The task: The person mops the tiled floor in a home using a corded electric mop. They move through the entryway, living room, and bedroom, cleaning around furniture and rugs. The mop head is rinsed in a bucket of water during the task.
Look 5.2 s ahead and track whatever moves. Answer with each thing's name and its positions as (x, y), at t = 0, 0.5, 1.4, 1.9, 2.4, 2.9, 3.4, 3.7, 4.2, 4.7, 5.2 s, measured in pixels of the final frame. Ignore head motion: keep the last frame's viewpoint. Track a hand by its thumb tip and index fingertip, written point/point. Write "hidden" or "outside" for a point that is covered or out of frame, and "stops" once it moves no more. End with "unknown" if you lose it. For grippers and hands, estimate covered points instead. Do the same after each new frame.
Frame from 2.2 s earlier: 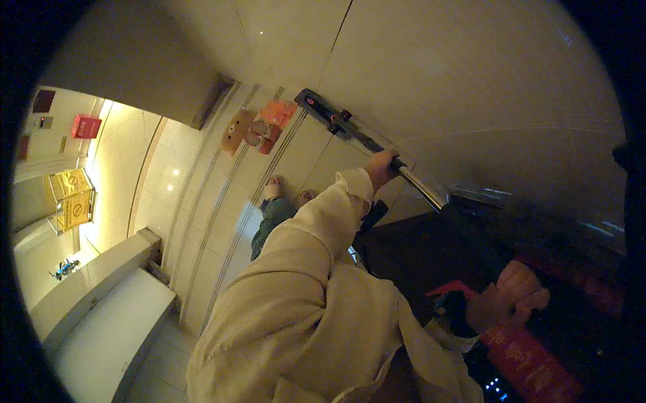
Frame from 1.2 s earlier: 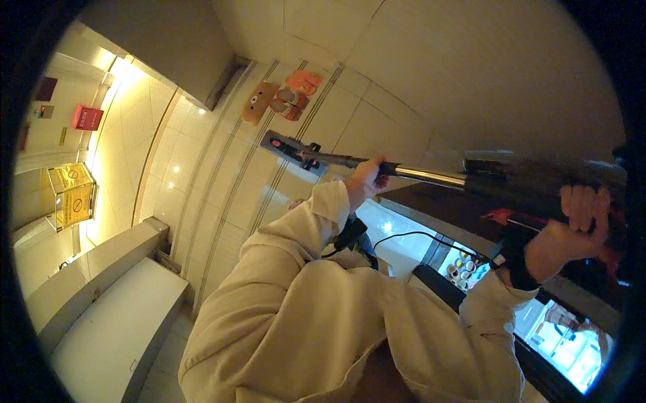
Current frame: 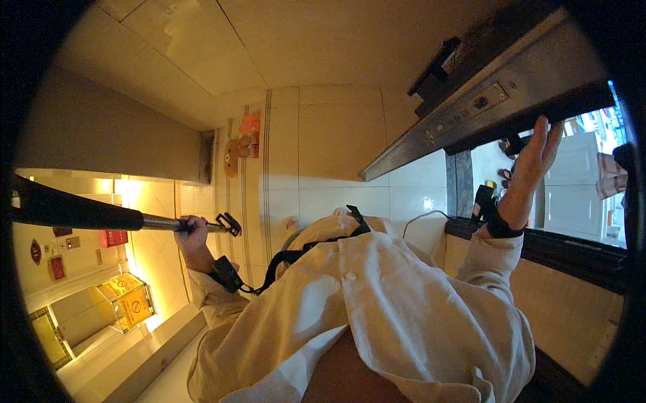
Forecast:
flat mop with metal pole and black grip: (174, 224) (175, 209) (185, 190) (393, 326) (525, 325) (529, 201) (571, 119) (575, 133) (587, 136) (539, 132) (526, 143)
dark brown paneled door: (479, 101) (432, 88) (394, 38) (375, 39) (375, 39) (375, 39) (374, 9) (372, 9) (377, 67) stops
left hand: (174, 219)/(178, 219) (168, 203)/(182, 191) (192, 183)/(194, 181) (335, 170)/(344, 173) (506, 257)/(497, 262) (504, 201)/(499, 206) (402, 36)/(400, 41) (397, 36)/(386, 42) (491, 126)/(480, 128) (504, 149)/(503, 151) (477, 154)/(474, 156)
right hand: (543, 116)/(558, 109) (567, 105)/(594, 79) outside unknown

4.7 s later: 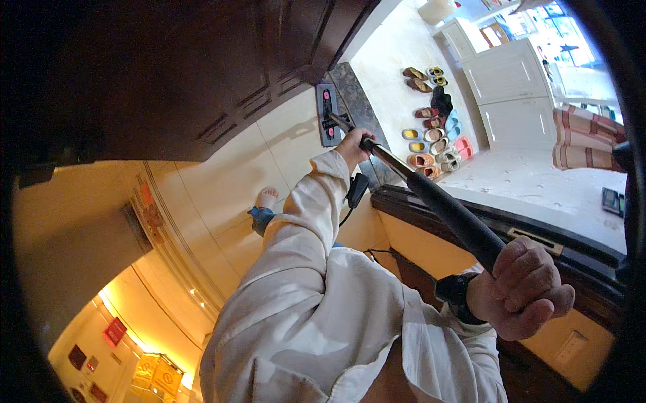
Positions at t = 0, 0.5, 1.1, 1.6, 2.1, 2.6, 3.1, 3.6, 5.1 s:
flat mop with metal pole and black grip: (376, 148) (342, 200) (350, 262) (415, 297) (416, 223) (414, 212) (330, 283) (230, 358) (426, 337)
left hand: (370, 131)/(370, 133) (333, 166)/(331, 168) (338, 217)/(337, 223) (420, 258)/(418, 263) (410, 187)/(411, 189) (405, 174)/(407, 177) (329, 224)/(328, 227) (229, 289)/(230, 290) (427, 292)/(424, 295)
right hand: (540, 324)/(532, 303) (561, 357)/(558, 338) (555, 363)/(549, 360) outside (496, 359)/(497, 356) (515, 338)/(517, 332) outside/(459, 396) outside outside

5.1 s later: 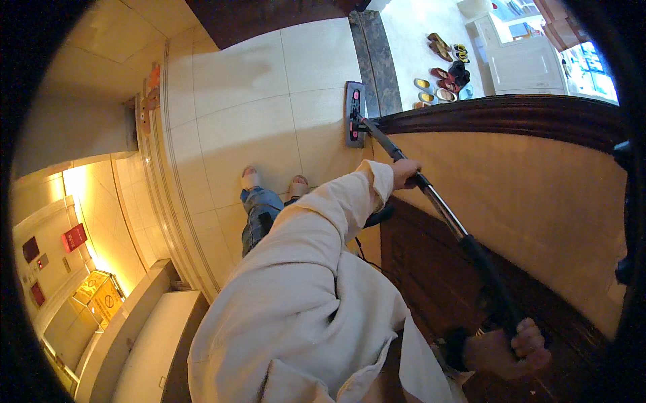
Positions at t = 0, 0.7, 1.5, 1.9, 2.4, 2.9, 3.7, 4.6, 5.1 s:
flat mop with metal pole and black grip: (424, 185) (214, 168) (139, 198) (134, 121) outside hidden outside outside hidden
left hand: (422, 167)/(418, 170) (242, 155)/(242, 161) (163, 184)/(165, 186) (177, 112)/(179, 119) outside outside outside/(509, 2) outside outside
right hand: (538, 355)/(524, 354) (504, 276)/(485, 300) (140, 166)/(155, 179) unknown

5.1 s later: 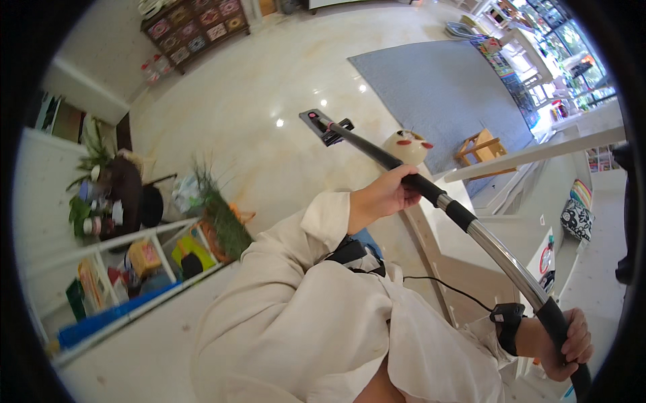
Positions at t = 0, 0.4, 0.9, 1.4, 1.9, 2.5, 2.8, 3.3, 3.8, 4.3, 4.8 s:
flat mop with metal pole and black grip: (462, 217) (430, 27) outside outside outside outside outside outside outside outside outside
left hand: (415, 168)/(419, 176) (389, 44)/(393, 50) outside outside outside outside outside (468, 2)/(467, 3) (475, 4)/(473, 2) (476, 7)/(474, 8) outside
right hand: (574, 364)/(575, 360) (557, 48)/(564, 53) outside outside outside outside outside outside outside outside outside

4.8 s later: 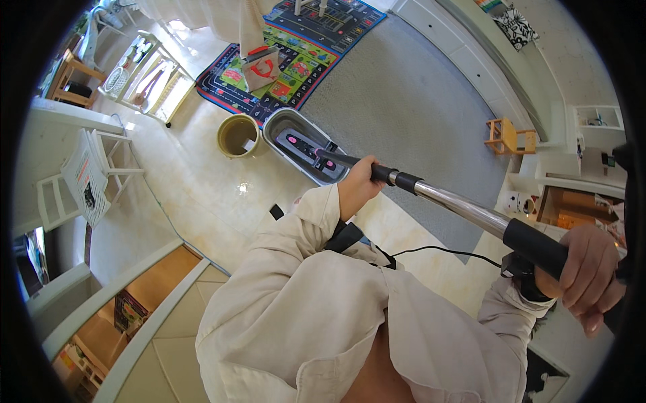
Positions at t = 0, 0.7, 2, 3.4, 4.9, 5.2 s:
flat mop with metal pole and black grip: (409, 182) (380, 160) (446, 300) (483, 314) (490, 312) (486, 307)
gray oblong mop bucket: (306, 146) (306, 146) (421, 244) (471, 276) stops
left hand: (377, 159)/(375, 162) (361, 157)/(359, 161) (425, 275)/(422, 276) (457, 303)/(455, 303) (464, 301)/(461, 301) (459, 298)/(457, 298)
right hand: (579, 338)/(591, 309) (518, 212)/(524, 202) (482, 383)/(490, 378) (522, 359)/(525, 357) (533, 348)/(534, 348) (523, 343)/(523, 345)

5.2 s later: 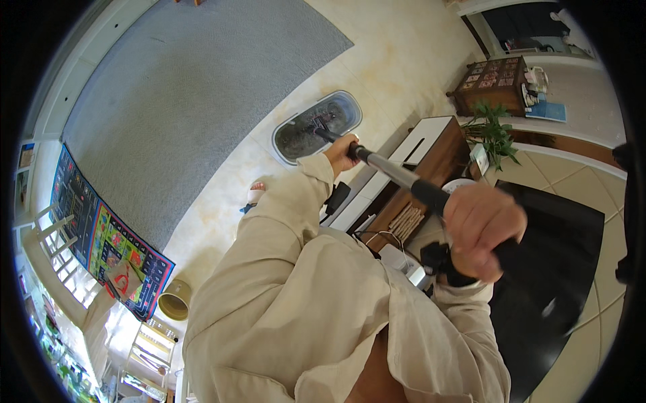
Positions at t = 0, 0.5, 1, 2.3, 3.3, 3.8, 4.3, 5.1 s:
flat mop with metal pole and black grip: (365, 155) (394, 181) (384, 160) (382, 205) (397, 218) (409, 299) (419, 295) (425, 271)
left hand: (358, 138)/(355, 140) (383, 148)/(377, 152) (372, 139)/(370, 144) (377, 166)/(371, 175) (382, 192)/(383, 189) (372, 199)/(366, 203) (399, 209)/(392, 214) (386, 204)/(384, 209)
right hand: (474, 261)/(488, 248) (519, 360)/(537, 347) (541, 281)/(553, 262) (460, 400)/(472, 390) unknown

